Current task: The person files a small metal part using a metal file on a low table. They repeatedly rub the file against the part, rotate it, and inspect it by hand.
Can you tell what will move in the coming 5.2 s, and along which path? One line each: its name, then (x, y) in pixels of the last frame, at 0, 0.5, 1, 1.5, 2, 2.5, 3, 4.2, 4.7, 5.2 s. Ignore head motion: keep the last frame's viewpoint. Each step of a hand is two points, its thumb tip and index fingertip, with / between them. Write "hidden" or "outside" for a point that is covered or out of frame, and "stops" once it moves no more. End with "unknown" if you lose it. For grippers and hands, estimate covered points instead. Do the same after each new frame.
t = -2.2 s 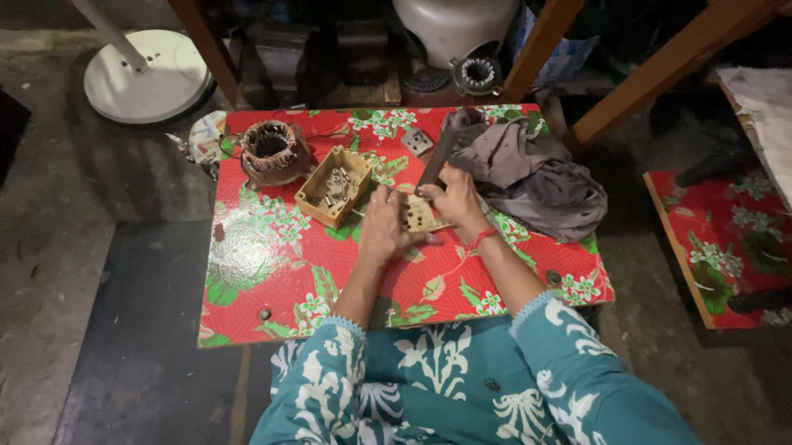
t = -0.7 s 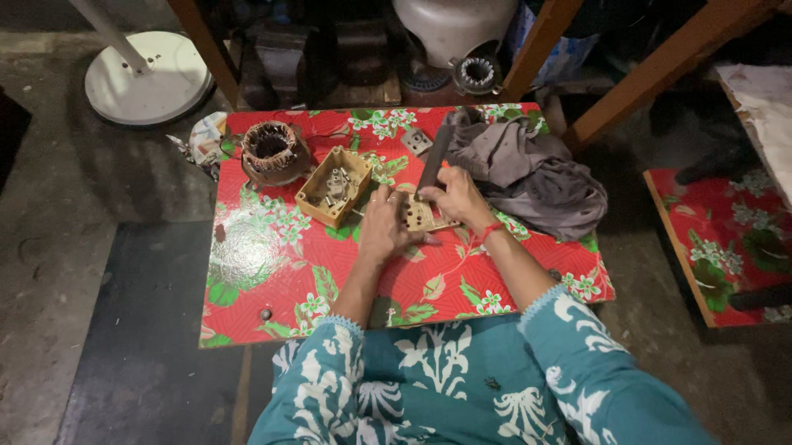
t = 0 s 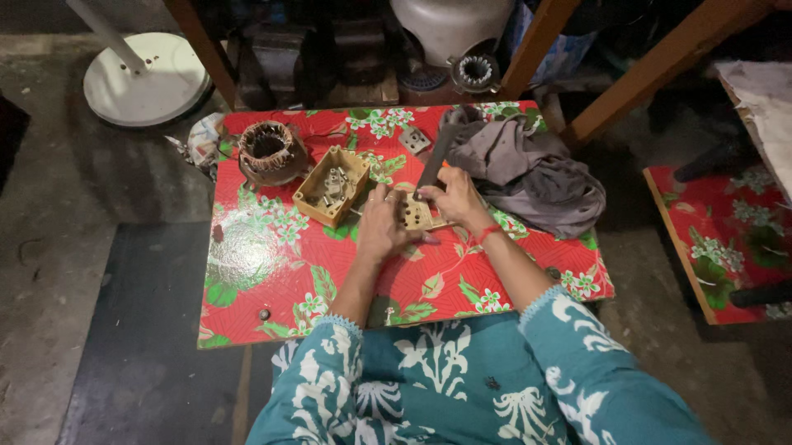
flat metal file: (436, 161) (432, 159) (433, 158) (440, 159) (443, 167) (454, 162) (451, 167) (432, 162) stops
left hand: (432, 242)/(403, 196) (433, 241)/(404, 193) (431, 241)/(404, 195) (434, 241)/(404, 196) (431, 240)/(403, 191) (429, 239)/(400, 187) (429, 237)/(397, 188) (418, 234)/(396, 188) stops

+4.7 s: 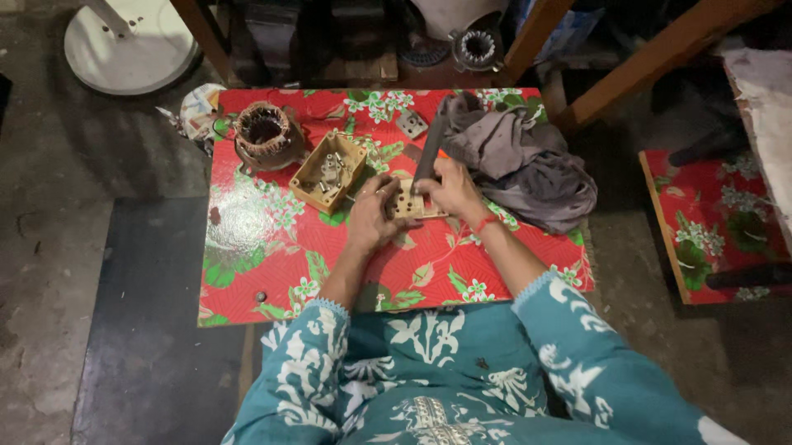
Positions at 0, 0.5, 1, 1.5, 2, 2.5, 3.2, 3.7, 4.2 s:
flat metal file: (428, 155) (430, 160) (426, 161) (428, 157) (429, 156) (431, 158) (431, 180) (425, 165) (430, 150)
left hand: (416, 229)/(396, 183) (418, 228)/(397, 182) (416, 228)/(396, 182) (416, 227)/(396, 182) (415, 227)/(395, 182) (416, 227)/(396, 183) (418, 228)/(396, 180) (419, 231)/(390, 168) (419, 233)/(375, 159)
right hand: (419, 187)/(427, 180) (419, 193)/(424, 185) (417, 191)/(422, 182) (418, 186)/(427, 180) (416, 186)/(424, 181) (418, 189)/(429, 183) (421, 206)/(427, 197) (415, 189)/(421, 180) (410, 182)/(423, 177)

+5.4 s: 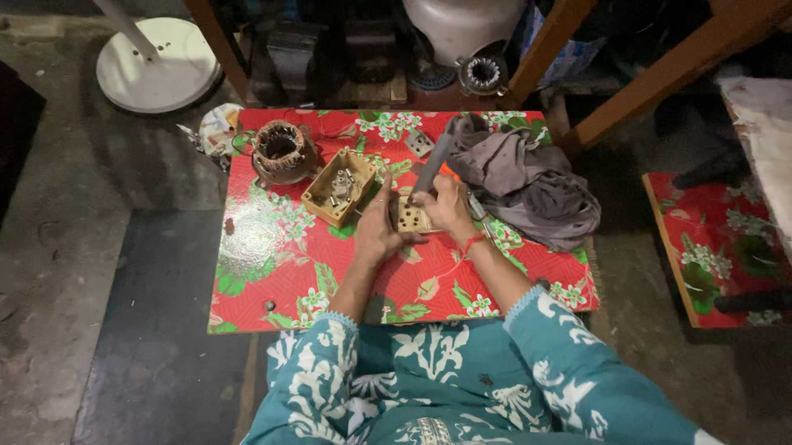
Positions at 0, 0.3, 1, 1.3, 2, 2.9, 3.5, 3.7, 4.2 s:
flat metal file: (432, 167) (434, 163) (433, 166) (432, 167) (439, 170) (441, 164) (436, 176) (433, 184) (451, 232)
right hand: (414, 196)/(422, 186) (414, 193)/(426, 188) (413, 194)/(421, 187) (413, 196)/(422, 187) (417, 197)/(429, 192) (420, 195)/(434, 190) (421, 200)/(433, 195) (421, 203)/(428, 198) (464, 219)/(460, 205)

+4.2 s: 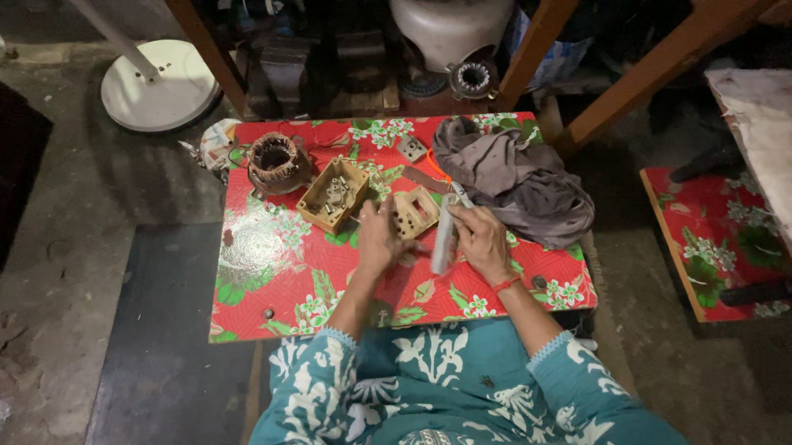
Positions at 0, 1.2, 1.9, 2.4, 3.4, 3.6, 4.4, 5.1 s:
flat metal file: (444, 235) (419, 212) (424, 213) (449, 235) (438, 234) (438, 234) (440, 238) (455, 225)
left hand: (422, 250)/(386, 190) (405, 218)/(401, 216) (417, 242)/(384, 198) (422, 239)/(388, 198) (417, 231)/(395, 198) (418, 230)/(395, 196) (414, 231)/(394, 195) (421, 238)/(395, 196)
right hand: (457, 222)/(452, 209) (424, 217)/(423, 195) (424, 216)/(431, 208) (438, 233)/(432, 213) (418, 219)/(420, 213) (419, 219)/(419, 211) (416, 221)/(415, 212) (440, 217)/(442, 204)

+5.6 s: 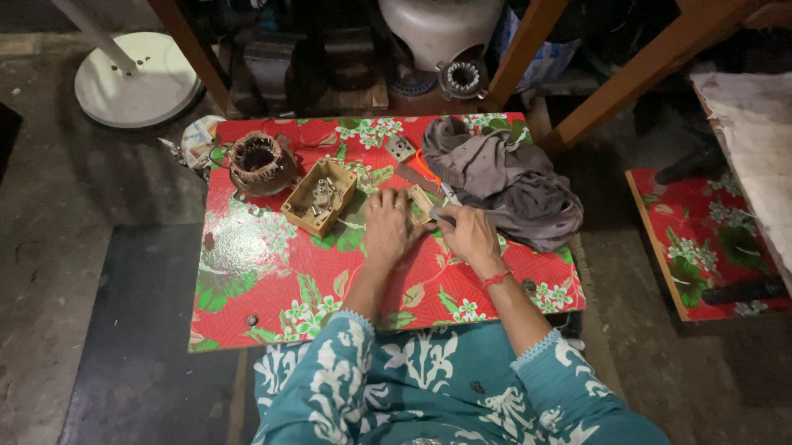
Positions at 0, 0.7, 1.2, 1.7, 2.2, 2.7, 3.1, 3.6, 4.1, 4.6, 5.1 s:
right hand: (439, 222)/(437, 210) (433, 228)/(434, 218) (438, 225)/(441, 216) (436, 220)/(437, 211) (435, 220)/(438, 214) (434, 221)/(436, 216) (434, 218)/(438, 213) (432, 217)/(436, 210) (429, 209)/(435, 203) (431, 212)/(433, 205) (427, 216)/(433, 203)

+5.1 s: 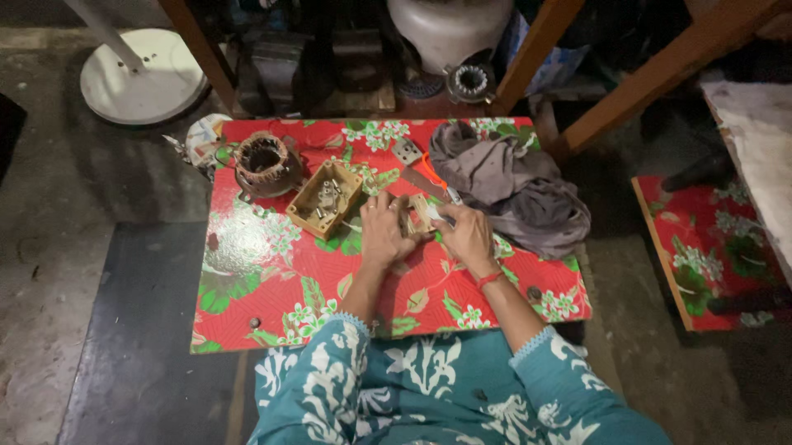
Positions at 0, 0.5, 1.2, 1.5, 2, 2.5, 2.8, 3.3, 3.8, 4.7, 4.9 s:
flat metal file: (459, 232) (462, 242) (434, 170) (430, 164) (423, 160) (421, 163) (422, 162) (426, 169) (424, 168) (420, 165) (417, 168)
right hand: (431, 219)/(437, 206) (441, 223)/(436, 203) (431, 185)/(438, 196) (420, 192)/(428, 190) (422, 196)/(427, 191) (421, 197)/(429, 192) (421, 196)/(427, 190) (424, 203)/(426, 196) (424, 202)/(427, 194) stops

